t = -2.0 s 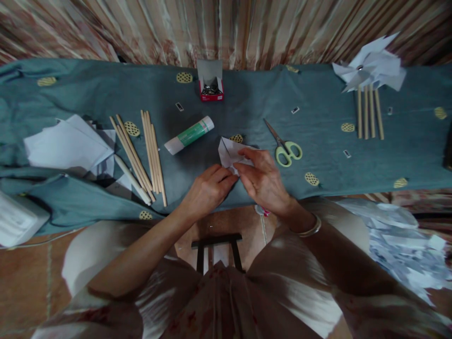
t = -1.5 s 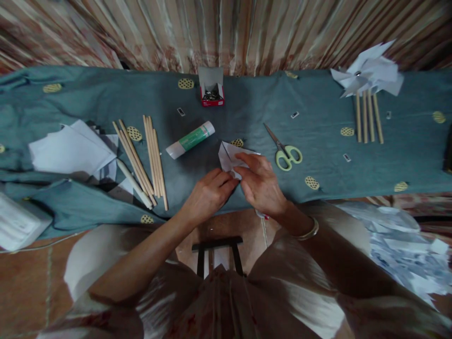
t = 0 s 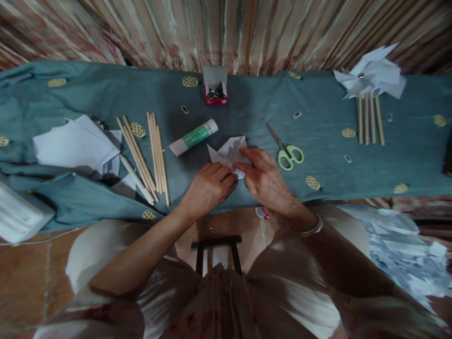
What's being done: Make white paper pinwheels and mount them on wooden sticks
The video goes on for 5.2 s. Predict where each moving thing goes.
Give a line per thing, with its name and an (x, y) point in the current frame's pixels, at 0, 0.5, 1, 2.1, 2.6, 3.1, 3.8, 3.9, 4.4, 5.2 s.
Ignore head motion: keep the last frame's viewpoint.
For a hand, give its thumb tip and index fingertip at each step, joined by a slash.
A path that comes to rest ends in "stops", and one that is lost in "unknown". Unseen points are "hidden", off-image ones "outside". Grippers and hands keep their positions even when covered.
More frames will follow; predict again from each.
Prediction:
left hand: (236, 182)/(234, 179) (234, 179)/(231, 181) (233, 187)/(230, 186) (235, 188)/(238, 185) (236, 188)/(237, 185) (235, 187)/(237, 185) (235, 187)/(236, 184) (235, 187)/(236, 184) (234, 186)/(237, 184) (220, 172)/(225, 170)
right hand: (246, 172)/(232, 167) (260, 171)/(240, 162) (250, 180)/(247, 181) (243, 173)/(241, 175) (240, 170)/(238, 174) (239, 171)/(238, 172) (241, 175)/(230, 173) (242, 177)/(229, 173) (242, 177)/(231, 171) (253, 159)/(250, 153)

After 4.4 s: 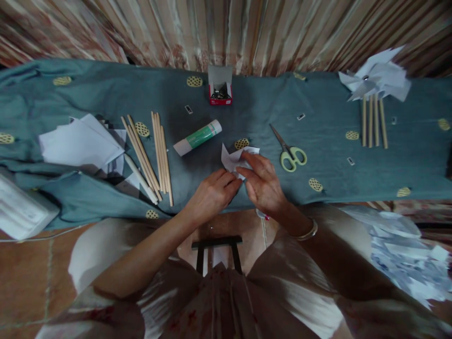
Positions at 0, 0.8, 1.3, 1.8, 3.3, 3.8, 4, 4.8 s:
white paper pinwheel without a stick: (237, 164) (238, 163) (239, 167) (238, 166) (242, 171) stops
left hand: (237, 187)/(239, 185) (223, 172)/(228, 170) (239, 186)/(237, 185) (238, 186)/(235, 186) (238, 192)/(235, 192) (238, 195)/(247, 187) (239, 193)/(245, 187) (240, 192)/(244, 188)
right hand: (245, 177)/(233, 172) (256, 159)/(253, 153) (256, 166)/(254, 168) (260, 172)/(253, 165) (259, 188)/(254, 190) (249, 177)/(245, 180) (246, 178)/(245, 179) (249, 184)/(246, 181)

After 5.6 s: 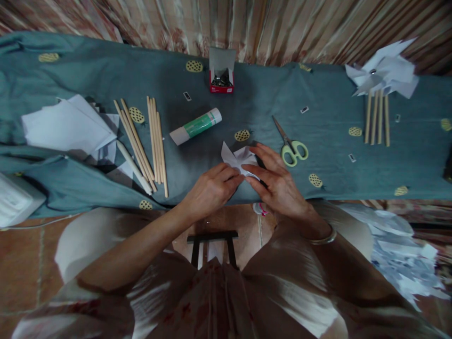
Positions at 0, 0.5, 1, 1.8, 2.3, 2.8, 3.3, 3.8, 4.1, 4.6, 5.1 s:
right hand: (248, 178)/(240, 170) (255, 179)/(235, 170) (260, 176)/(242, 164) (259, 175)/(241, 162) (252, 176)/(234, 166) (251, 176)/(236, 167) (255, 176)/(238, 166) (252, 170)/(255, 145) (253, 167)/(255, 143) (252, 174)/(251, 171) (249, 172)/(246, 173)

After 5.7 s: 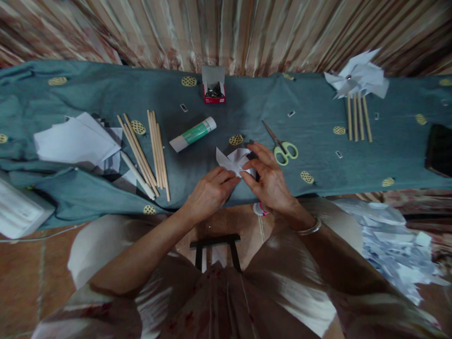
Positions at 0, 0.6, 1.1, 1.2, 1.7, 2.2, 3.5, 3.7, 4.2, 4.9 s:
white paper pinwheel without a stick: (234, 163) (235, 163) (233, 163) (233, 163) (232, 162) (233, 163) (234, 154) (231, 144) (221, 151) (224, 153)
left hand: (235, 186)/(239, 182) (235, 185)/(239, 182) (235, 185)/(240, 183) (236, 186)/(240, 183) (237, 186)/(237, 184) (236, 186)/(237, 184) (226, 156)/(209, 127) (222, 150)/(210, 131) (225, 151)/(221, 153) (229, 157)/(225, 158)
right hand: (241, 172)/(242, 171) (242, 172)/(234, 167) (242, 173)/(230, 168) (243, 175)/(230, 169) (243, 174)/(230, 169) (247, 178)/(232, 165) (247, 150)/(252, 133) (246, 142)/(252, 128) (230, 152)/(235, 131) (226, 150)/(232, 137)

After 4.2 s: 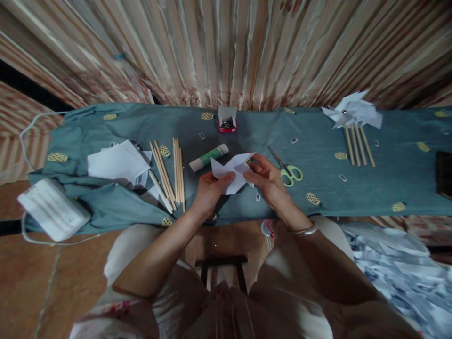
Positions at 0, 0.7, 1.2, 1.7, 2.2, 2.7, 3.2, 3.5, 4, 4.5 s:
white paper pinwheel without a stick: (234, 172) (237, 174) (238, 175) (238, 175) (235, 173) (233, 173) (217, 164) (204, 154) (193, 148) (192, 148)
left hand: (237, 173)/(233, 174) (241, 178)/(237, 178) (243, 181)/(238, 179) (240, 177)/(236, 176) (237, 174)/(234, 174) (237, 174)/(231, 174) (221, 166)/(217, 163) (206, 156)/(203, 154) (194, 149)/(194, 150) (194, 147)/(194, 149)
right hand: (242, 174)/(246, 156) (239, 173)/(244, 160) (236, 174)/(240, 167) (237, 177)/(242, 166) (238, 176)/(243, 167) (242, 172)/(245, 166) (253, 159)/(252, 157) (247, 144)/(240, 145) (225, 122)/(223, 126) (227, 120)/(224, 125)

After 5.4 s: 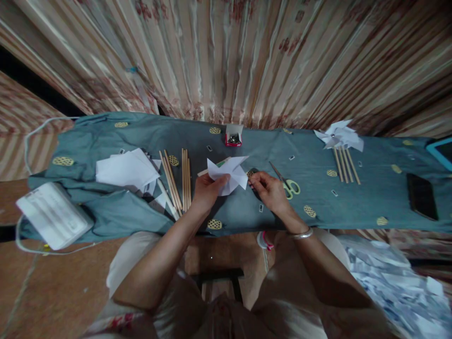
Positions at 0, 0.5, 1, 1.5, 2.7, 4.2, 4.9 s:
white paper pinwheel without a stick: (229, 175) (231, 175) (233, 177) (234, 179) (242, 186) stops
small metal thumbtack: (249, 179) (253, 181) (253, 183) (255, 184) (245, 188) stops
left hand: (233, 176)/(228, 173) (234, 177)/(230, 174) (237, 179)/(232, 177) (236, 181)/(231, 180) (248, 188)/(242, 190) stops
right hand: (250, 179)/(250, 183) (255, 185)/(251, 186) (255, 185)/(253, 181) (259, 185)/(255, 187) (248, 190)/(247, 191) stops

